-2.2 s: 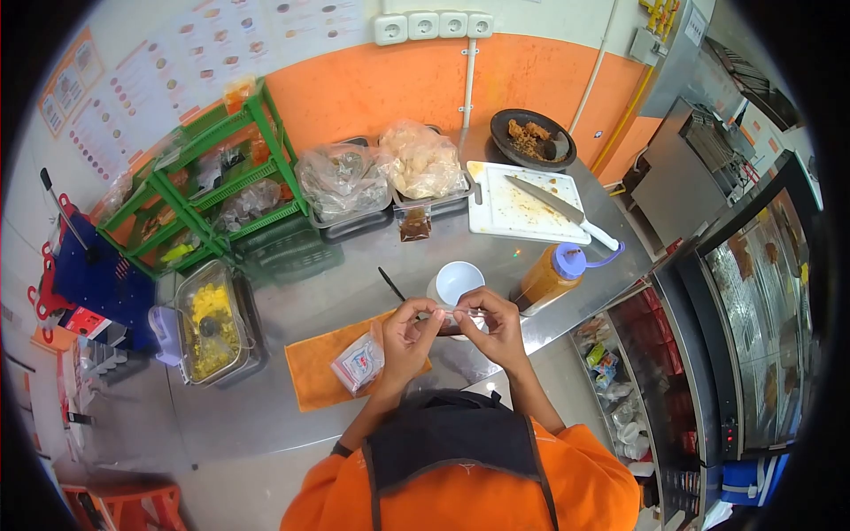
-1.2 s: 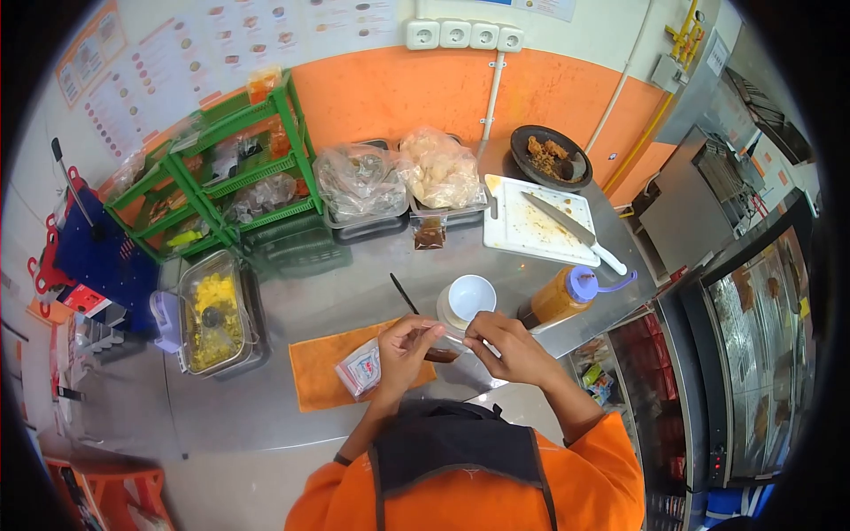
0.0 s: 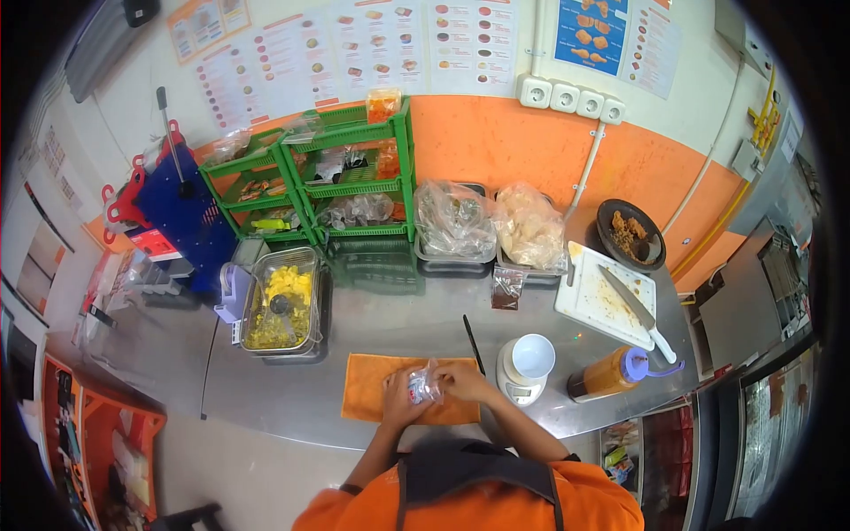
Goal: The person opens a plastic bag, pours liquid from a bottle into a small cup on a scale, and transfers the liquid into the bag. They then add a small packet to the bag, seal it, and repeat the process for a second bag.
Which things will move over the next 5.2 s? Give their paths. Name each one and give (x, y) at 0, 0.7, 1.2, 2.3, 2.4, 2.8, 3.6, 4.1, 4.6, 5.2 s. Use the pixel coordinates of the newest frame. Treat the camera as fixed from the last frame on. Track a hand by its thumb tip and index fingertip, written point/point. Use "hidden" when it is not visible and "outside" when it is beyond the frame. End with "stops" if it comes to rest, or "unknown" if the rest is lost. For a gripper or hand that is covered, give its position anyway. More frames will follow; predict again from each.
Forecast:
squeeze bottle with purple cap: (607, 373) (607, 373) (607, 373) (607, 373) (607, 373) (607, 373) (607, 373) (607, 373) (607, 373) (578, 376)
pack of small plastic bags: (421, 385) (428, 389) (431, 388) (442, 398) stops
small clear zip bag: hidden hidden hidden (461, 380) (473, 380) (466, 398) (475, 384) (477, 377) (490, 389) (512, 383)
left hand: (435, 399)/(419, 369) (442, 402)/(419, 368) (438, 399)/(420, 369) (454, 374)/(451, 367) (465, 385)/(465, 383) (460, 396)/(467, 395) (454, 380)/(450, 378) (467, 381)/(462, 374) (500, 403)/(499, 380) (517, 399)/(522, 374)
right hand: (437, 387)/(432, 381) (427, 392)/(432, 380) (431, 387)/(436, 380) (470, 382)/(475, 384) (463, 387)/(470, 392) (465, 400)/(470, 405) (505, 362)/(504, 364) (492, 380)/(499, 377) (556, 388)/(574, 386) (575, 391)/(604, 354)

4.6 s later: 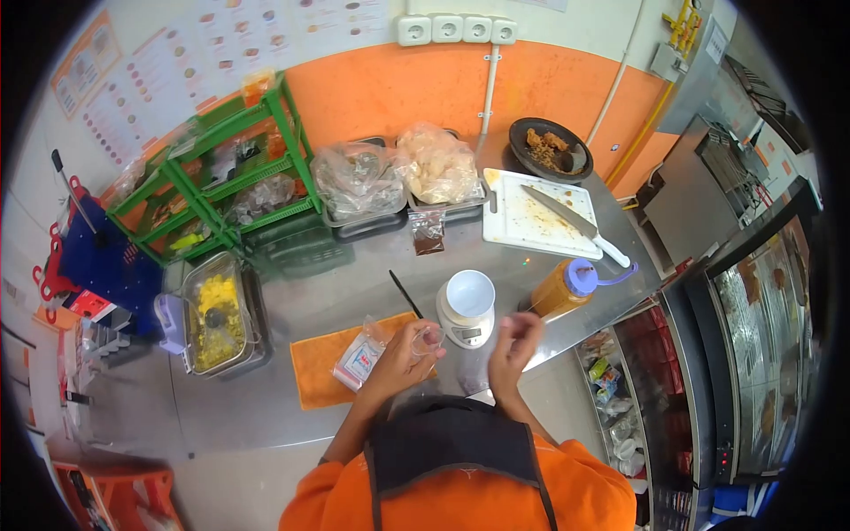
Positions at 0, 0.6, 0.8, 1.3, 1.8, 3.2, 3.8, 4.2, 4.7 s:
squeeze bottle with purple cap: (560, 289) (521, 303) (530, 299) (546, 275) (554, 274) (562, 292) stops
small clear zip bag: (426, 341) (448, 330) (459, 332) (462, 336) (466, 336) (479, 342) (466, 348) (479, 309) (472, 293)
left hand: (442, 353)/(434, 329) (459, 345)/(455, 317) (471, 342)/(468, 302) (479, 336)/(476, 294) (479, 334)/(479, 294) (480, 358)/(489, 312) (473, 359)/(490, 310) (413, 345)/(416, 289) (391, 357)/(389, 309)
right hand: (500, 322)/(519, 315) (523, 320)/(541, 274) (540, 310)/(524, 277) (556, 288)/(517, 277) (561, 284)/(525, 273) (489, 331)/(494, 322) (491, 339)/(489, 327) (493, 312)/(497, 306) (496, 296)/(499, 290)

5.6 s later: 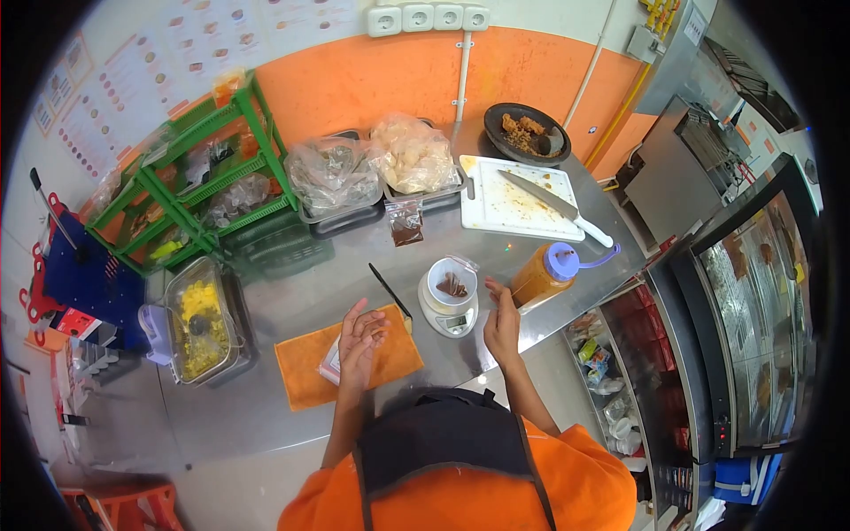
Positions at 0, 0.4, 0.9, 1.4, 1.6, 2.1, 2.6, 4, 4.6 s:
pack of small plastic bags: (333, 361) (333, 361) (333, 361) (333, 361) (333, 361) (333, 361) (333, 361) (345, 351) (353, 342)
small clear zip bag: (453, 280) (451, 282) (455, 292) (453, 315) (457, 320) (454, 319) (436, 324) (412, 230) (408, 227)
left hand: (370, 337)/(363, 301) (399, 312)/(396, 290) (440, 285)/(438, 270) (437, 299)/(438, 295) (441, 303)/(442, 301) (441, 311)/(440, 308) (422, 312)/(421, 309) (335, 340)/(316, 328) (373, 352)/(342, 328)
right hand: (497, 305)/(491, 285) (469, 273)/(473, 271) (476, 283)/(479, 281) (470, 303)/(470, 298) (468, 308)/(467, 302) (457, 319)/(460, 311) (456, 318)/(459, 314) (422, 217)/(423, 215) (369, 336)/(367, 332)

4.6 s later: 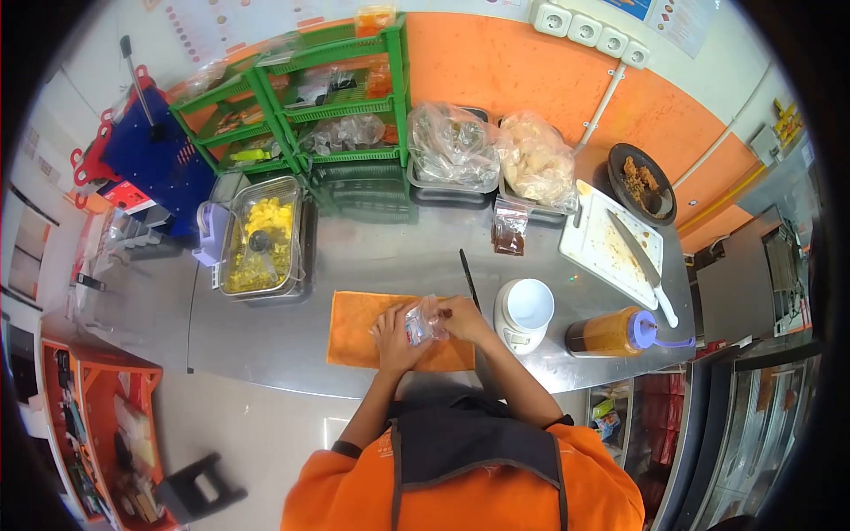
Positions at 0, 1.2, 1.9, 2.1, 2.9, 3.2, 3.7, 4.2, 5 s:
squeeze bottle with purple cap: (611, 333) (611, 333) (611, 333) (611, 333) (611, 333) (611, 333) (611, 333) (600, 327) (638, 320)
pack of small plastic bags: (421, 323) (427, 350) stops
small clear zip bag: hidden (473, 334) (486, 346) (483, 349) (488, 336) (492, 326) (485, 333) (505, 326) (526, 336)
left hand: (433, 338)/(414, 304) (480, 344)/(486, 340) (489, 349)/(496, 348) (488, 353)/(494, 350) (481, 336)/(485, 326) (483, 332)/(486, 322) (502, 362)/(515, 326) (530, 347)/(532, 323) (549, 358)/(548, 332)
right hand: (436, 320)/(435, 316) (493, 341)/(496, 327) (493, 360)/(498, 365) (492, 362)/(500, 364) (524, 331)/(523, 318) (514, 342)/(530, 330) (532, 348)/(549, 339) (584, 339)/(631, 315) (630, 334)/(614, 312)

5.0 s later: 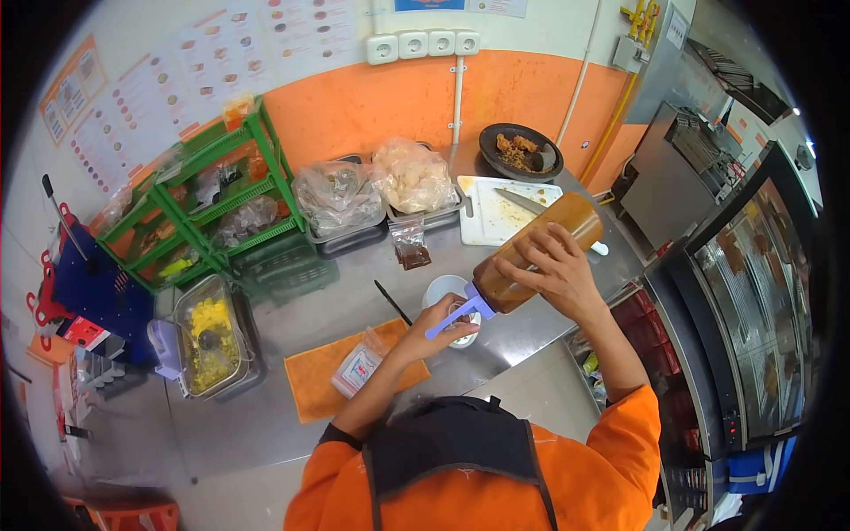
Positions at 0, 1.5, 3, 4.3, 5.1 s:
squeeze bottle with purple cap: (531, 256) (539, 279) stops
small clear zip bag: (458, 325) (455, 340) (454, 292) stops
left hand: (476, 329)/(468, 310) (471, 344)/(476, 313) (397, 357)/(394, 337) (377, 342)/(374, 329) (379, 339)/(378, 325)
right hand: (535, 272)/(501, 260) (491, 333)/(505, 308) (500, 317)/(500, 327) (496, 305)/(494, 300) (483, 288)/(484, 284)

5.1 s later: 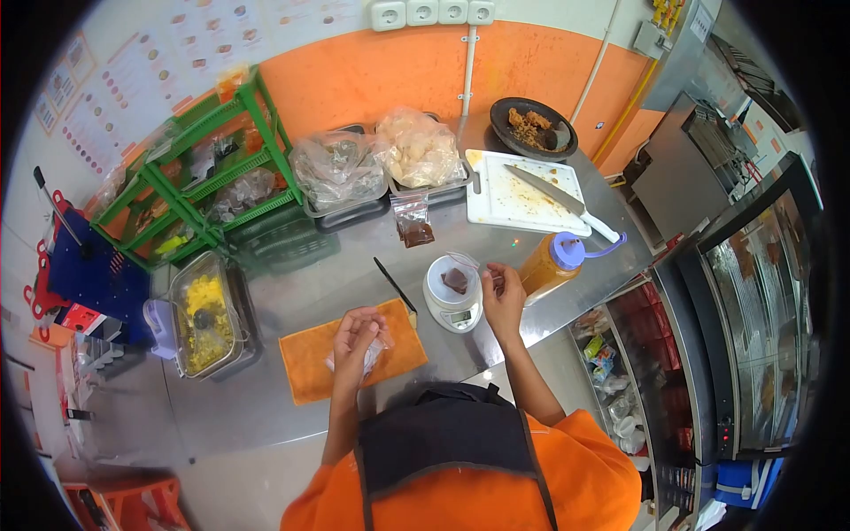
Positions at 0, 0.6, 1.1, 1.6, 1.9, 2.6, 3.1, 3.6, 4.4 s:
small clear zip bag: (457, 276) (438, 309) (387, 326) (340, 339) (348, 341) (392, 335) (418, 345) (403, 249) (408, 225)
left hand: (375, 326)/(374, 310) (414, 290)/(416, 289) (354, 334)/(354, 327) (308, 366)/(311, 358) (328, 356)/(324, 349) (369, 342)/(368, 337) (404, 336)/(402, 330) (310, 317)/(316, 313) (381, 355)/(348, 326)
right hand: (488, 274)/(489, 269) (460, 289)/(463, 288) (390, 319)/(394, 319) (329, 346)/(333, 343) (346, 342)/(346, 338) (411, 331)/(417, 331) (436, 345)/(442, 340) (423, 235)/(417, 230) (383, 332)/(379, 329)

